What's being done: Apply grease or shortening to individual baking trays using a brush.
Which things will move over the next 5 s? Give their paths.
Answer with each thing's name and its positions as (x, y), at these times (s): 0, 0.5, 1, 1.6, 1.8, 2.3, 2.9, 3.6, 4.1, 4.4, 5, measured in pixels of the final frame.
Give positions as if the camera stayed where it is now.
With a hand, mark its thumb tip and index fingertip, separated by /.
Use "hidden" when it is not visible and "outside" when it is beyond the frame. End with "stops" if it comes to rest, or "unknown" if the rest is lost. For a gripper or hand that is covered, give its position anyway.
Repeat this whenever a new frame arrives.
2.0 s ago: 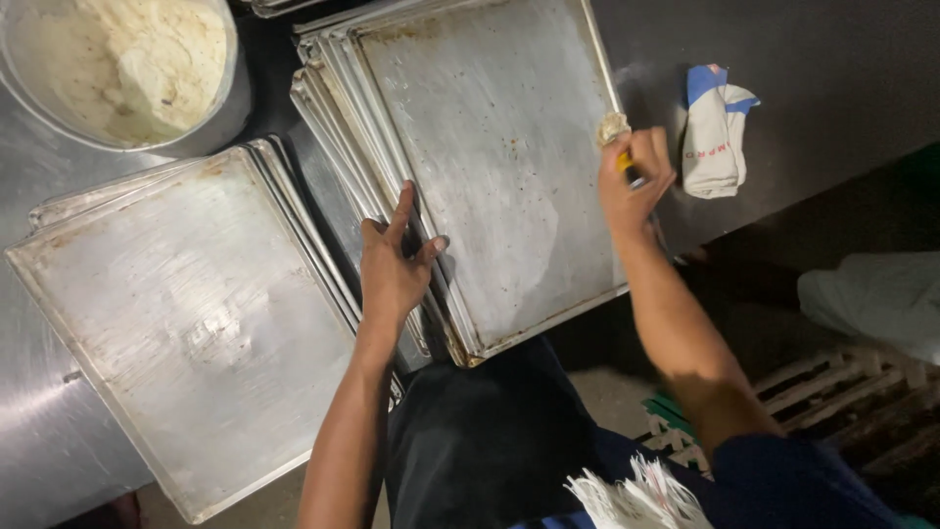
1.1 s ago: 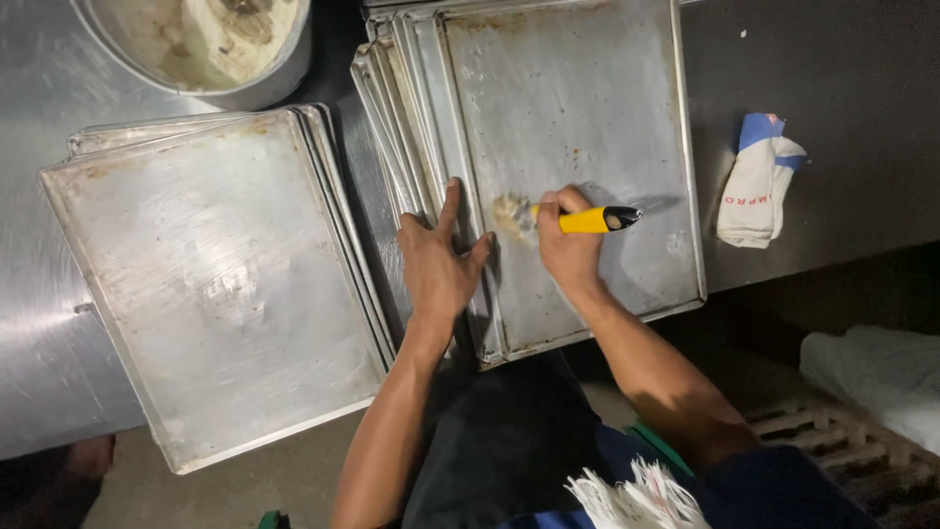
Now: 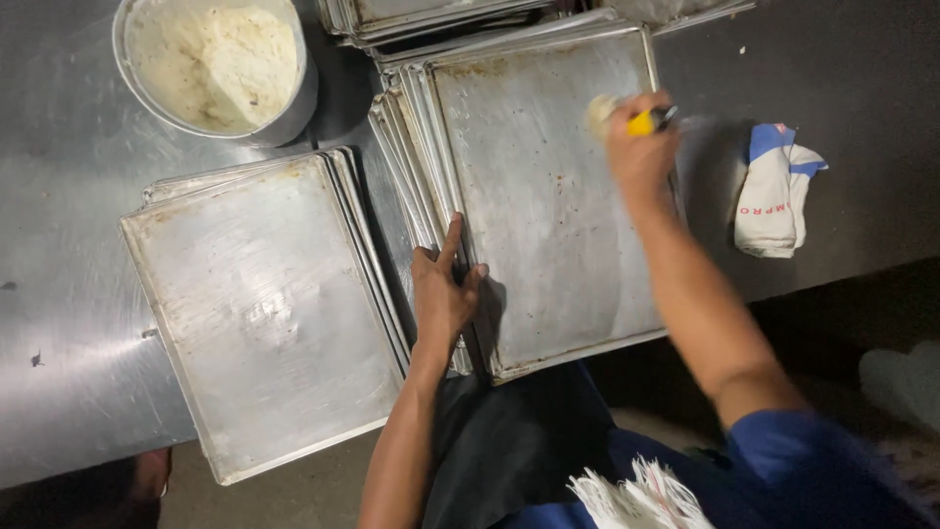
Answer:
yellow-handled brush: (634, 122) (454, 182) (649, 60) (492, 124) (611, 52) (504, 74) (727, 171) (493, 313) (452, 297) (301, 66) (221, 41)
metal baking tray with browned edges: (555, 203) (555, 203) (555, 203) (555, 203) (555, 203) (555, 203) (567, 205) (363, 284) (303, 314) stops
left hand: (484, 271)/(457, 216) (469, 259)/(456, 232) (474, 258)/(455, 216) (475, 257)/(453, 210) (472, 256)/(450, 209) (476, 260)/(456, 215) (473, 270)/(457, 236) (239, 357)/(255, 372) (190, 410)/(186, 418) (276, 487)/(273, 487) (312, 443)/(318, 449)
right hand: (629, 107)/(640, 106) (455, 161)/(456, 163) (641, 48)/(646, 49) (479, 114)/(478, 117) (605, 38)/(606, 44) (502, 74)/(507, 62) (704, 146)/(701, 144) (467, 305)/(466, 312) (421, 290)/(430, 305) (284, 53)/(293, 71) (204, 26)/(225, 49)

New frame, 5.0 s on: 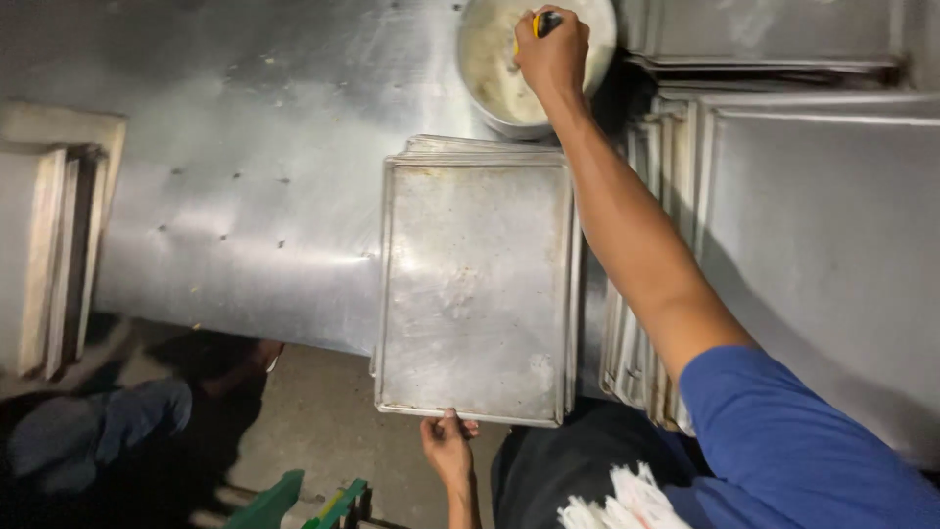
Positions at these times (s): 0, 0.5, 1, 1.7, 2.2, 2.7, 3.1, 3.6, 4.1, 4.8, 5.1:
yellow-handled brush: (530, 35) outside outside (760, 443) outside (767, 342) outside (732, 283) outside (754, 241) (889, 228)
metal baking tray with browned edges: (474, 288) (497, 294) stops
left hand: (449, 409)/(450, 415) (681, 337)/(667, 300) (735, 340)/(716, 278) (737, 349)/(729, 287) (730, 348)/(723, 288) (714, 349)/(724, 290) (723, 348)/(727, 288) (702, 336)/(705, 303) (721, 332)/(714, 282) (712, 328)/(708, 289) (712, 331)/(712, 276)
right hand: (525, 20)/(528, 42) outside outside (771, 413)/(771, 429) outside (770, 322)/(766, 329) outside (744, 267)/(746, 275) outside (753, 222)/(755, 232) (877, 211)/(872, 217)

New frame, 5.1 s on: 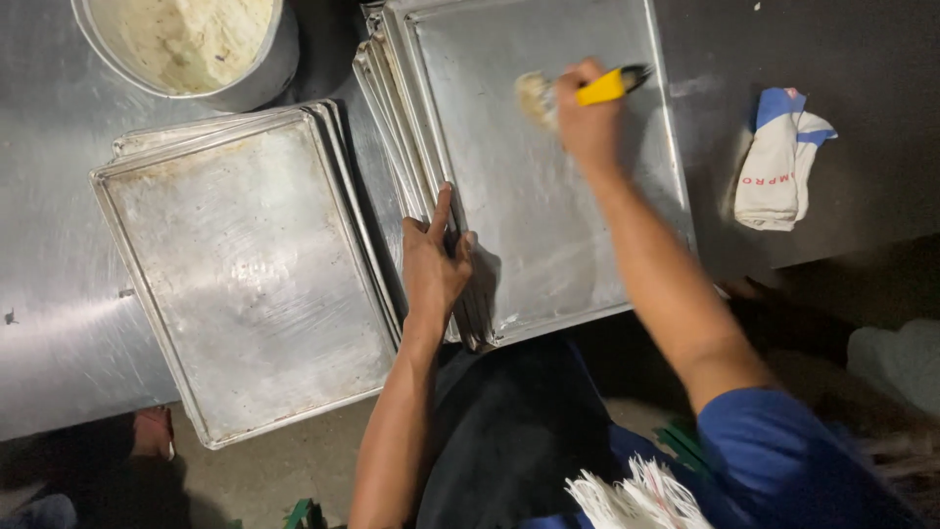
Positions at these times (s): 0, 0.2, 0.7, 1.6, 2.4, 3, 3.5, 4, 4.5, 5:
yellow-handled brush: (583, 91) (658, 53) (480, 126) (547, 14) (748, 188) (476, 303) (430, 223) (346, 100) outside (753, 251)
metal baking tray with small brown speck: (549, 165) (549, 165) (549, 165) (549, 165) (582, 176) (323, 293) (265, 287) (266, 276) (272, 257) (269, 278)
left hand: (469, 239)/(445, 186) (466, 241)/(447, 186) (466, 227)/(447, 195) (460, 232)/(443, 189) (492, 257)/(470, 256) (224, 377)/(230, 378) (205, 411)/(192, 421) (286, 407)/(298, 412) (283, 395)/(290, 408) (470, 268)/(444, 234)
right hand: (569, 77)/(568, 84) (648, 31)/(652, 48) (483, 100)/(487, 100) (549, 12)/outside (737, 165)/(736, 165) (449, 296)/(454, 308) (392, 216)/(405, 230) unknown

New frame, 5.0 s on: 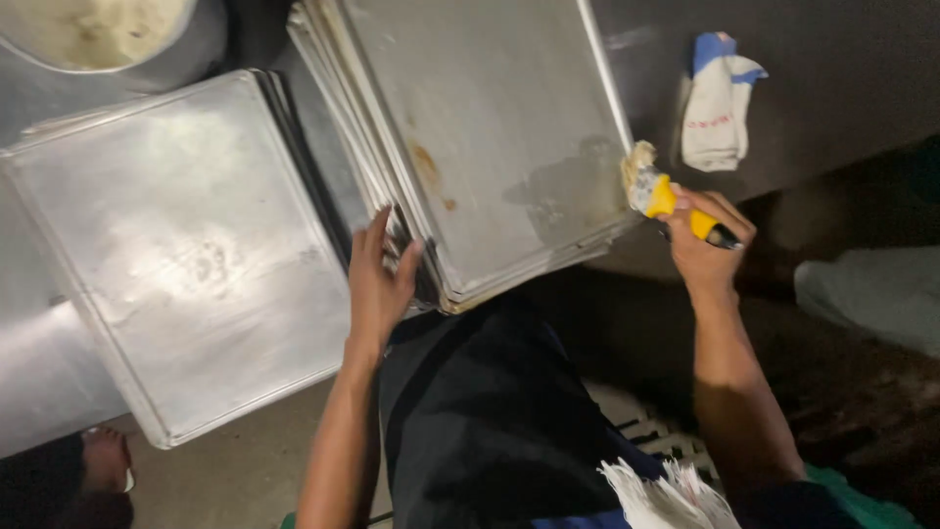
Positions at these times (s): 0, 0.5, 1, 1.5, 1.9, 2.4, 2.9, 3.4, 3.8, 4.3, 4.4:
yellow-handled brush: (680, 206) (607, 237) (481, 300) (629, 152) (540, 171) (545, 139) (597, 59) (460, 109) outside (416, 76) (468, 34)
left hand: (410, 244)/(380, 211) (442, 227)/(397, 173) (435, 228)/(396, 169) (436, 228)/(401, 167) (438, 229)/(400, 166) (437, 235)/(395, 166) (439, 231)/(398, 163) (434, 226)/(400, 173) (425, 224)/(388, 166) stops
right hand: (683, 193)/(677, 186) (607, 225)/(608, 233) (474, 270)/(482, 284) (621, 133)/(623, 146) (535, 156)/(539, 163) (534, 123)/(536, 133) (596, 39)/(601, 47) (445, 97)/(447, 106) outside (398, 61)/(408, 75) (451, 17)/(453, 27)

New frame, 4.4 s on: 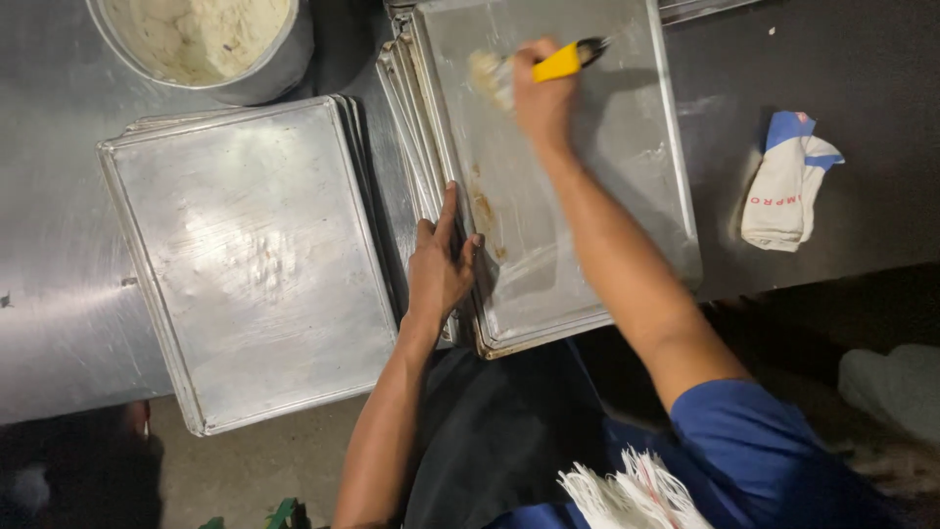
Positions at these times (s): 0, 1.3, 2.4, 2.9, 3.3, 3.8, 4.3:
yellow-handled brush: (539, 68) (742, 198) (412, 227) outside outside outside outside
dull metal baking tray with rust streak: (557, 159) (579, 160) (265, 267) stops
left hand: (476, 239)/(447, 182) (515, 274)/(499, 261) (172, 429)/(165, 428) (369, 469)/(373, 472) (362, 466)/(365, 466) unknown
right hand: (525, 50)/(525, 60) (735, 179)/(733, 179) (372, 224)/(382, 231) outside (138, 5)/outside outside outside

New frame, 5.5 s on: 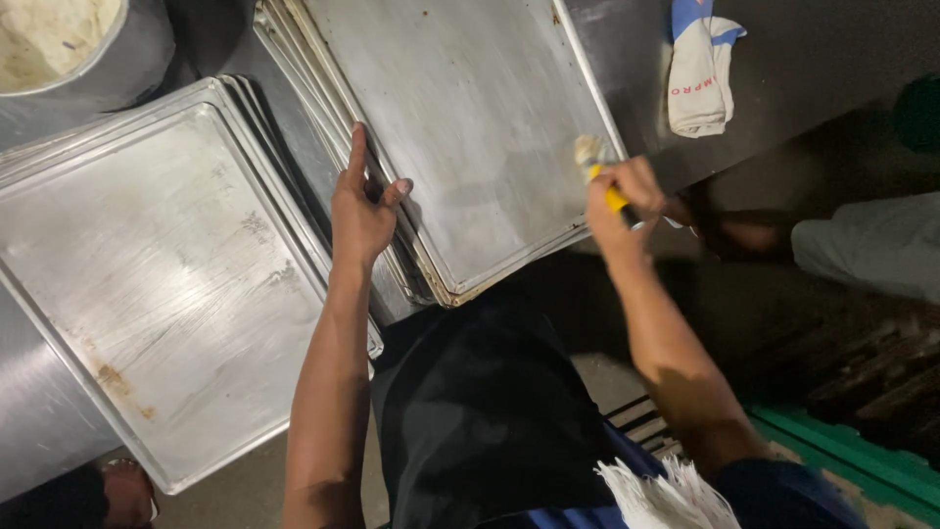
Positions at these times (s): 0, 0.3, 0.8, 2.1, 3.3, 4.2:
yellow-handled brush: (607, 187) (461, 275) (600, 76) (525, 17) (330, 60) outside
left hand: (409, 183)/(356, 121) (411, 183)/(359, 117) (405, 184)/(352, 117) (399, 189)/(349, 122) (391, 183)/(353, 129) (379, 184)/(334, 126)
right hand: (603, 174)/(603, 184) (459, 245)/(463, 256) (596, 56)/(600, 73) outside/(525, 10) (331, 35)/(336, 41) outside

